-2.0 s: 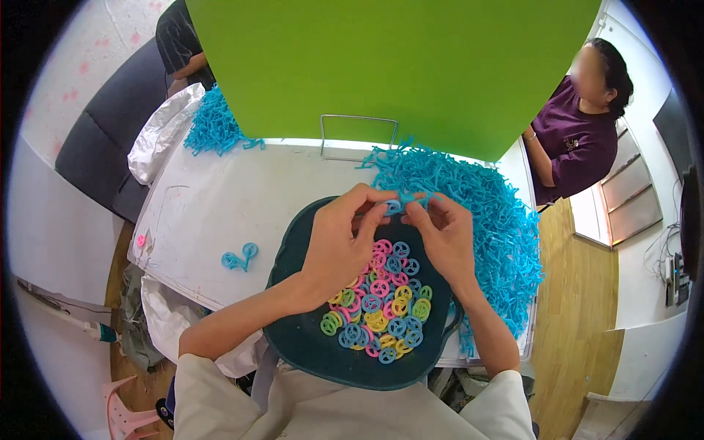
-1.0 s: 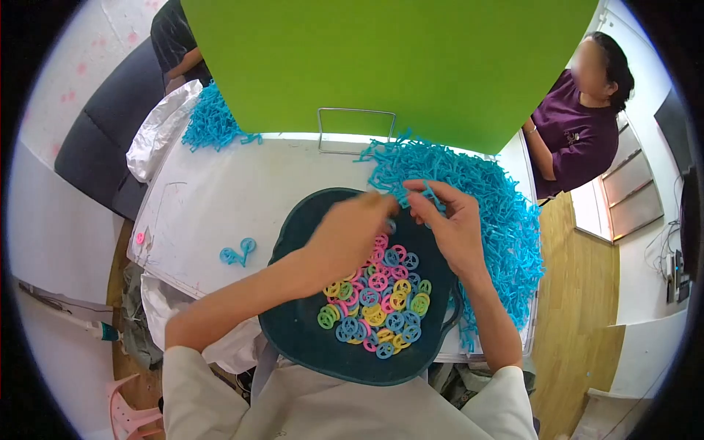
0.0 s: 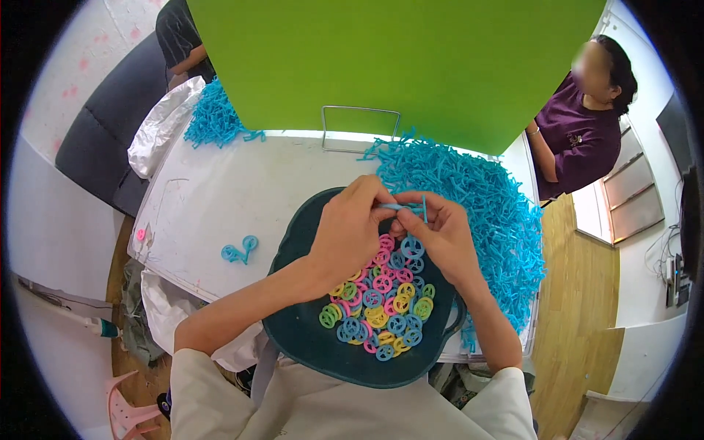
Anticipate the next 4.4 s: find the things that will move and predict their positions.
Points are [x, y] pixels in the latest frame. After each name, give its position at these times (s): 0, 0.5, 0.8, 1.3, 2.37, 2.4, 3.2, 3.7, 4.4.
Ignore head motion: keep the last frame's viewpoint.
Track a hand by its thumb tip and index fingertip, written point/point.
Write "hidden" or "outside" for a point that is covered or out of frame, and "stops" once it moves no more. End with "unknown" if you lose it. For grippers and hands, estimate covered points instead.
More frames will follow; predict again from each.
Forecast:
blue toy bicycle frame: [416, 209] [406, 210] [405, 217] [400, 215] [253, 240] stops
blue toy wheel: [412, 246] [393, 232] [396, 243] [395, 238] [241, 253] stops
blue toy wheel: [392, 206] [386, 204] [392, 201] [383, 202] [250, 229] stops
left hand: [379, 202]/[380, 197] [376, 198]/[388, 189] [385, 203]/[394, 189] [377, 196]/[385, 189] [337, 214]/[347, 204] [365, 220]/[376, 212] [419, 146]/[417, 142] [427, 148]/[432, 141] [408, 169]/[410, 176]
right hand: [397, 218]/[393, 201] [401, 216]/[401, 205] [404, 211]/[404, 209] [402, 210]/[400, 197] [445, 195]/[435, 191] [453, 190]/[442, 187] [457, 190]/[450, 167] [453, 186]/[467, 152] [425, 198]/[433, 174]

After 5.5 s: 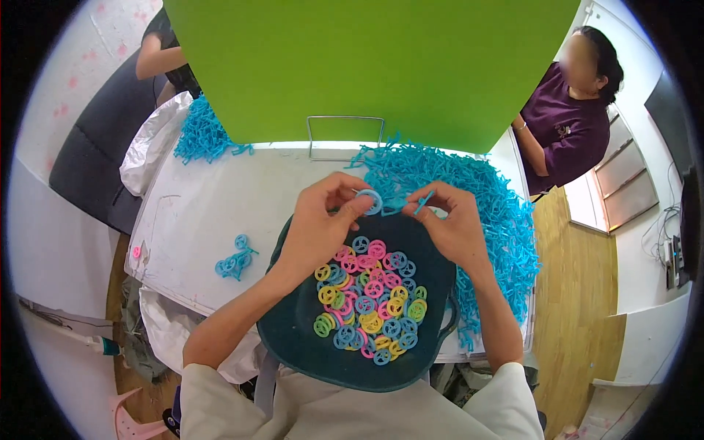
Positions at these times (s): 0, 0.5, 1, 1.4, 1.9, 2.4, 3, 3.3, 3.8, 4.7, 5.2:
blue toy bicycle frame: [409, 206] [405, 217] [404, 209] [406, 213] [411, 210] [423, 183] [446, 186] [437, 186] [416, 195] [406, 211] [400, 212]
blue toy wheel: [368, 201] [368, 208] [382, 209] [383, 212] [380, 207] [410, 207] hidden hidden hidden [404, 240] [397, 234]
left hand: [369, 201]/[367, 198] [361, 203]/[363, 202] [369, 207]/[378, 200] [370, 211]/[380, 201] [372, 203]/[374, 194] [392, 219]/[401, 200] [402, 237]/[406, 230] [393, 267]/[407, 257] [384, 196]/[382, 195] [383, 205]/[378, 202] [379, 195]/[384, 184]
right hand: [414, 208]/[411, 201] [404, 217]/[400, 213] [393, 216]/[396, 204] [398, 213]/[391, 208] [399, 209]/[403, 198] [428, 184]/[411, 166] [430, 187]/[418, 185] [416, 191]/[412, 181] [401, 204]/[398, 187] [393, 219]/[390, 202] [399, 212]/[401, 198]

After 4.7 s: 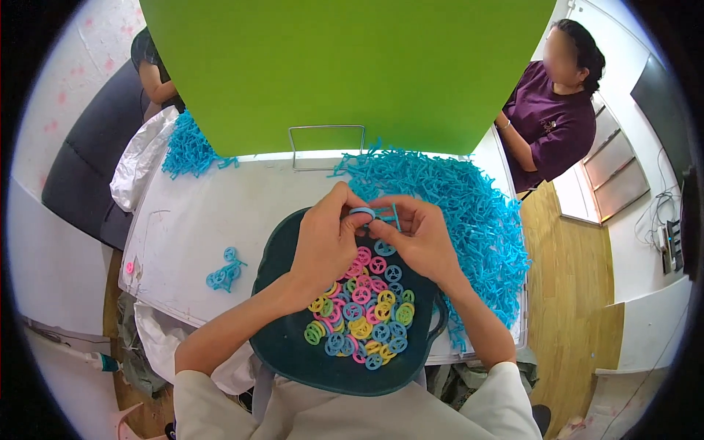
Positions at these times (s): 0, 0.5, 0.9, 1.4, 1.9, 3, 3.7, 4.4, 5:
blue toy bicycle frame: [386, 217] [379, 218] [378, 223] [382, 215] [380, 213] [336, 177] [212, 240] [220, 250] [220, 250]
blue toy wheel: [385, 245] [377, 240] [370, 247] [382, 235] [385, 230] [358, 187] hidden hidden hidden
blue toy wheel: [362, 212] [364, 204] [366, 204] [367, 205] [363, 210] [311, 179] [198, 242] [208, 255] [208, 255]
left hand: [362, 212]/[357, 209] [357, 202]/[362, 191] [355, 208]/[363, 193] [357, 206]/[362, 199] [355, 208]/[360, 197] [318, 181]/[315, 173] [202, 240]/[207, 244] [244, 257]/[241, 225] [266, 275]/[256, 229]
right hand: [373, 225]/[370, 208] [379, 217]/[380, 204] [377, 212]/[374, 208] [380, 214]/[380, 200] [381, 215]/[377, 198] [425, 185]/[457, 141] [462, 174]/[466, 140] [440, 180]/[436, 170] [414, 197]/[412, 195]

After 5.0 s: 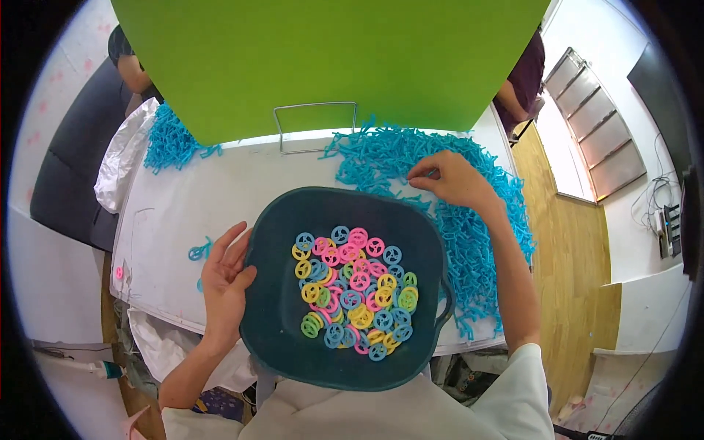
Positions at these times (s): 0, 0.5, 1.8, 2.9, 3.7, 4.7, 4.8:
blue toy bicycle frame: hidden hidden [404, 142] [379, 191] [382, 184] [379, 199] [380, 201]
pink toy wheel: hidden hidden hidden [346, 181] [347, 188] [355, 192] [355, 193]
left hand: [257, 274]/[243, 224] [276, 218]/[296, 195] [386, 133]/[390, 141] [346, 176]/[350, 174] [347, 179]/[349, 184] [349, 185]/[362, 172] [348, 188]/[363, 170]
right hand: [417, 181]/[414, 179] [405, 207]/[401, 201] [413, 156]/[417, 140] [375, 188]/[371, 174] [375, 200]/[376, 173] [380, 196]/[379, 181] [375, 194]/[375, 184]

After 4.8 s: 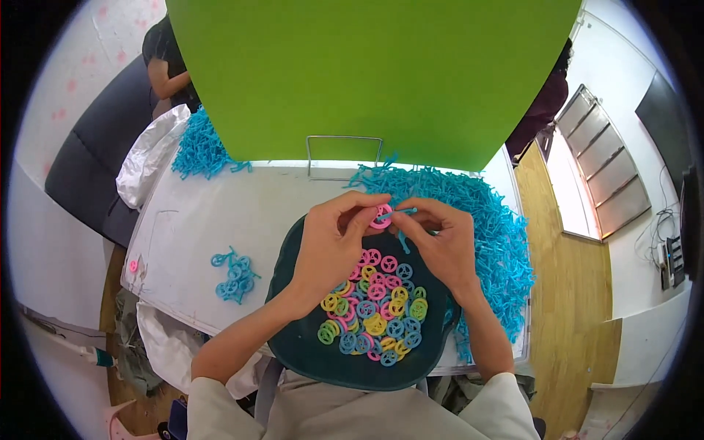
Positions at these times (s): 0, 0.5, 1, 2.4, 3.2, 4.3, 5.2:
blue toy bicycle frame: [400, 223] [396, 222] [396, 223] [400, 223] [405, 214] [416, 215] hidden
pink toy wheel: [380, 216] [378, 211] [377, 208] hidden [405, 238] hidden hidden
pink toy wheel: hidden hidden hidden [368, 217] [387, 216] [380, 214] hidden
left hand: [375, 210]/[388, 197] [374, 206]/[383, 194] [370, 204]/[375, 195] [369, 210]/[367, 212] [372, 216]/[384, 200] [379, 220]/[385, 207] [262, 213]/[270, 195]
right hand: [396, 218]/[397, 210] [395, 213]/[397, 213] [396, 216]/[399, 211] [400, 225]/[397, 215] [402, 214]/[395, 219] [400, 218]/[404, 209] [430, 206]/[433, 184]

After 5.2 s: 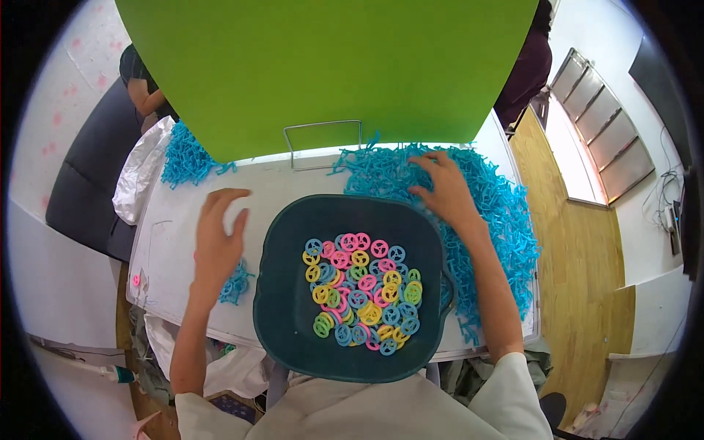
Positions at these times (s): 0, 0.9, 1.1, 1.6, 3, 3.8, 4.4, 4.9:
blue toy bicycle frame: hidden [436, 152] [423, 163] [392, 187] [375, 185] [364, 206] [386, 197] [375, 188]
left hand: [241, 213]/[246, 194] [346, 251]/[352, 235] [375, 221]/[372, 189] [381, 199]/[386, 162] [359, 178]/[367, 164] [354, 181]/[359, 172] [348, 233]/[348, 221] [337, 200]/[344, 177]
right hand: [415, 183]/[416, 160] [422, 155]/[421, 157] [408, 163]/[406, 167] [401, 166]/[394, 169] [377, 194]/[384, 180] [378, 200]/[376, 178] [375, 195]/[375, 180] [372, 196]/[372, 184]

